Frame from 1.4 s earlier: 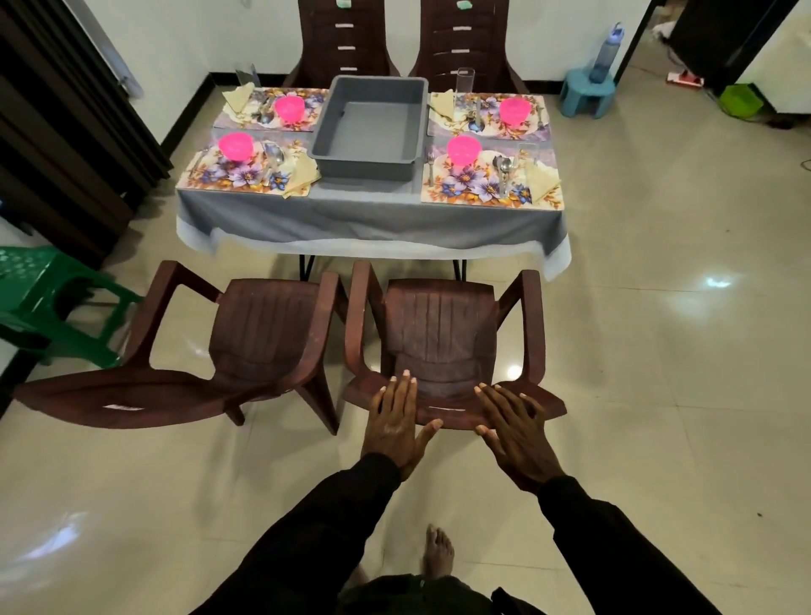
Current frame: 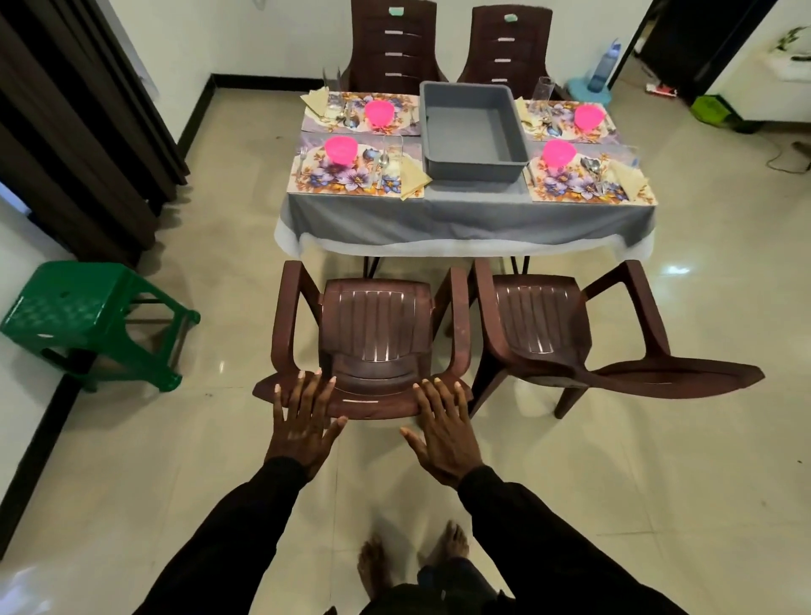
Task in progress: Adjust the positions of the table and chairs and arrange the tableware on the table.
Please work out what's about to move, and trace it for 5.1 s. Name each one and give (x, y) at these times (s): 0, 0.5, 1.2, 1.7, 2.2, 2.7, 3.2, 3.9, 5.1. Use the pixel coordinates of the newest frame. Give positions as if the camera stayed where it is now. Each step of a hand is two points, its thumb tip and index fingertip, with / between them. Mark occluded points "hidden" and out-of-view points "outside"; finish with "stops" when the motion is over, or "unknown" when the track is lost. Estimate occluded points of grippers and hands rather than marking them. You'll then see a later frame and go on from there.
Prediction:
left hand: (341, 419)/(327, 383) (360, 402)/(342, 367) (325, 366)/(311, 346) (197, 319)/(201, 312) (172, 239)/(182, 240) (211, 158)/(216, 158) (248, 128)/(257, 130) (281, 140)/(300, 135) (281, 150)/(304, 151)
right hand: (403, 426)/(419, 390) (421, 409)/(432, 368) (358, 362)/(372, 343) (242, 307)/(262, 296) (223, 224)/(242, 233) (253, 161)/(266, 162) (269, 147)/(287, 154) (282, 176)/(315, 173) (282, 184)/(314, 176)

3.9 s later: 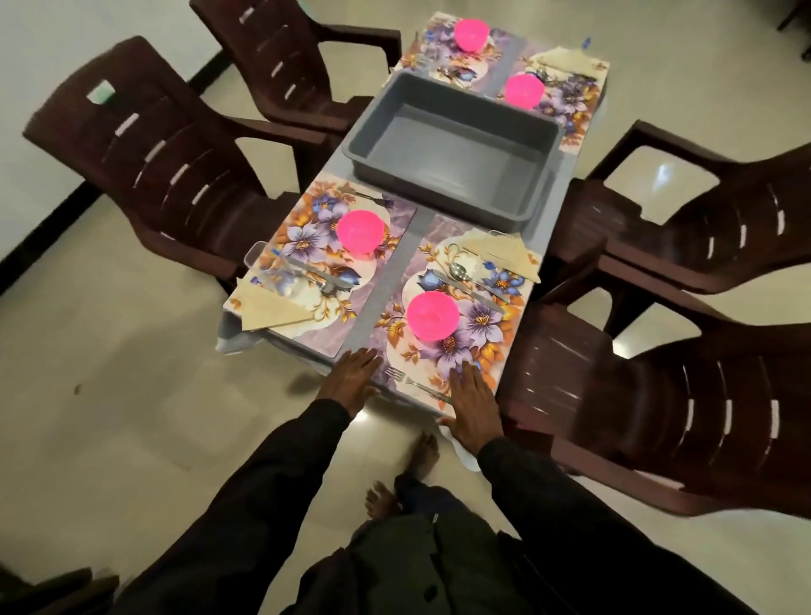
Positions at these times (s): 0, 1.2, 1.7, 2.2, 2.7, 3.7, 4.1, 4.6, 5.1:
pink plastic bowl: (432, 316) (432, 316) (432, 316) (432, 316) (429, 324) (425, 337) stops
steel table knife: (459, 287) (459, 287) (459, 287) (459, 287) (459, 287) (461, 292) (456, 296) (456, 303) (464, 300)
left hand: (370, 400)/(378, 366) (365, 408)/(386, 373) (374, 391)/(386, 361) (379, 377)/(385, 346) (387, 341)/(389, 316) (398, 292)/(415, 280) (403, 292)/(414, 276) (409, 295)/(418, 279) (412, 292)/(422, 278)
right hand: (439, 427)/(456, 374) (446, 431)/(458, 377) (437, 415)/(432, 402) (447, 373)/(457, 360) (419, 353)/(444, 303) (487, 314)/(484, 305) (487, 318)/(481, 310) (488, 321)/(484, 311) (496, 309)/(500, 300)

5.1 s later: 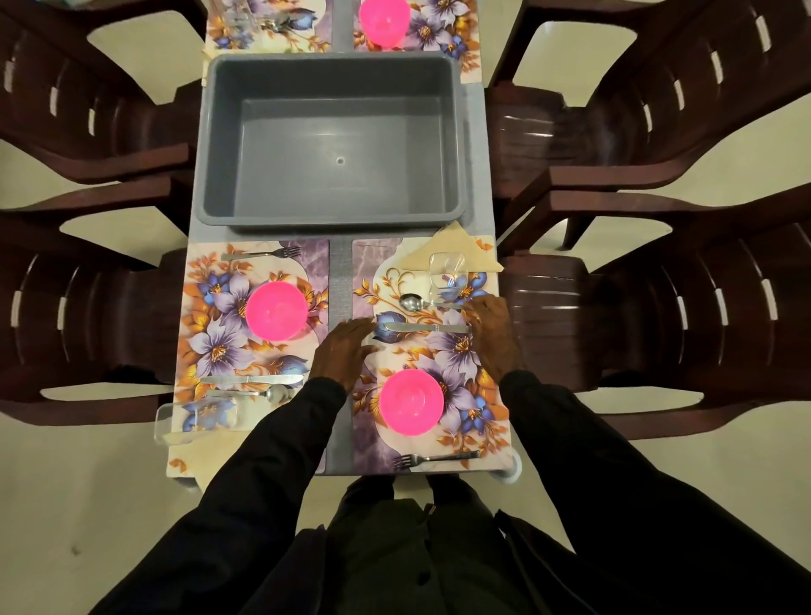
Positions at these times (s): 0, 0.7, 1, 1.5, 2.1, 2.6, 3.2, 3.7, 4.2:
folded cream napkin: (451, 250) (451, 250) (451, 250) (451, 250) (440, 246) (434, 253) stops
left hand: (368, 349)/(371, 324) (362, 342)/(367, 315) (364, 338)/(365, 312) (368, 325)/(367, 303) (368, 294)/(372, 273) (382, 296)/(387, 272) (371, 311)/(369, 287) (313, 386)/(306, 360) (135, 483)/(129, 449)
right hand: (467, 318)/(466, 305) (459, 312)/(452, 305) (456, 292)/(471, 276) (438, 297)/(447, 267) (470, 280)/(463, 252) (467, 284)/(456, 264) (487, 277)/(478, 270) (452, 336)/(444, 326) (273, 428)/(271, 412)

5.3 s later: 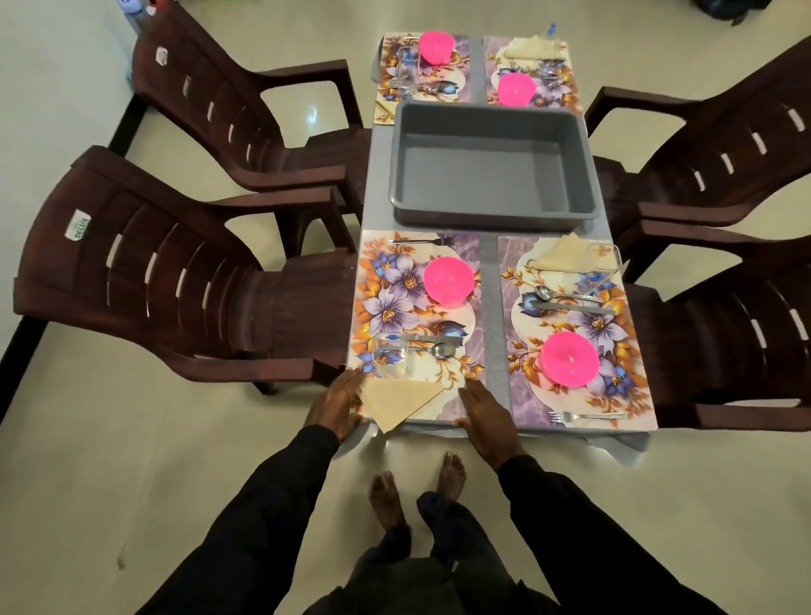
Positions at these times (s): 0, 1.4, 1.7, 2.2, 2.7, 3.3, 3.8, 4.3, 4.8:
pink plastic bowl: (449, 280) (449, 280) (449, 280) (449, 280) (448, 280) (448, 281) (445, 281) (442, 264) (444, 264)
left hand: (365, 420)/(364, 370) (363, 422)/(361, 370) (362, 415)/(355, 374) (348, 372)/(341, 336) (372, 291)/(371, 272) (410, 270)/(406, 241) (407, 265)/(403, 239) (384, 289)/(380, 272) (374, 323)/(378, 305)
right hand: (457, 430)/(461, 398) (445, 417)/(449, 381) (425, 402)/(420, 388) (463, 340)/(463, 328) (462, 298)/(470, 257) (464, 265)/(473, 251) (433, 307)/(452, 257) (427, 291)/(453, 243) (460, 336)/(452, 328)

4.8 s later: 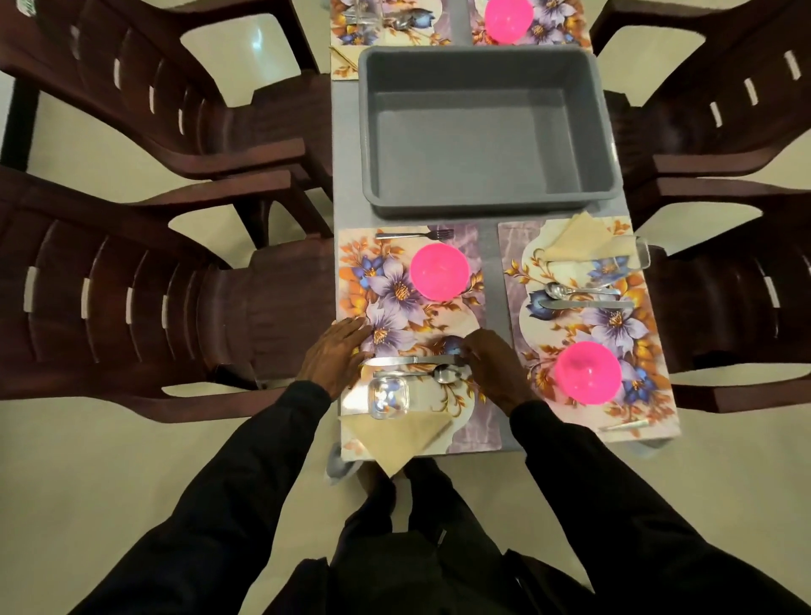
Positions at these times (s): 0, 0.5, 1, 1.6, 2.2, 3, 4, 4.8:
steel table knife: (413, 360) (412, 360) (414, 339) (414, 335) (412, 337) (415, 345) stops
steel spoon: (433, 374) (433, 374) (433, 374) (433, 374) (433, 374) (430, 375) (436, 356) (436, 356)
clear drinking glass: (389, 396) (389, 396) (389, 396) (389, 396) (389, 396) (389, 396) (389, 387) (410, 373)
folded cream napkin: (395, 436) (395, 436) (395, 436) (395, 436) (395, 436) (395, 436) (395, 436) (408, 418)
left hand: (365, 352)/(367, 328) (365, 365)/(370, 345) (366, 339)/(371, 329) (364, 340)/(367, 330) (365, 359)/(373, 342) (360, 372)/(367, 352) (389, 418)/(381, 379) (379, 417)/(368, 373)
right hand: (465, 358)/(456, 350) (459, 364)/(456, 362) (453, 349)/(457, 340) (460, 354)/(463, 339) (457, 367)/(453, 336) (451, 374)/(451, 353) (444, 396)/(450, 376) (445, 419)/(450, 402)

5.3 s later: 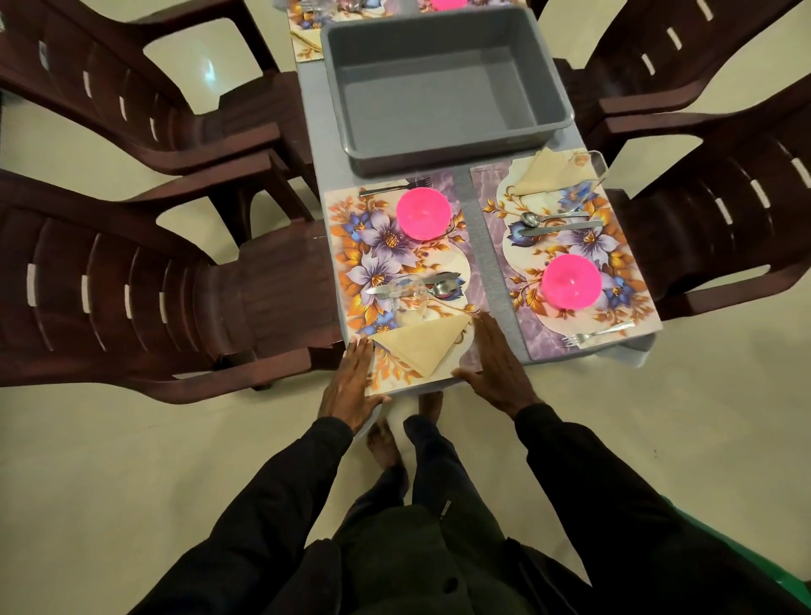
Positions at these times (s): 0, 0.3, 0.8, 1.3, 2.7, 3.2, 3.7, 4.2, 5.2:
left hand: (389, 399)/(363, 343) (389, 402)/(366, 339) (394, 398)/(363, 340) (390, 401)/(365, 334) (286, 406)/(275, 381) (4, 452)/(3, 428) outside outside outside
right hand: (450, 372)/(476, 316) (458, 380)/(479, 323) (461, 380)/(472, 322) (466, 389)/(478, 330) (368, 378)/(368, 376) (120, 392)/(134, 402) (43, 340)/(58, 347) outside outside

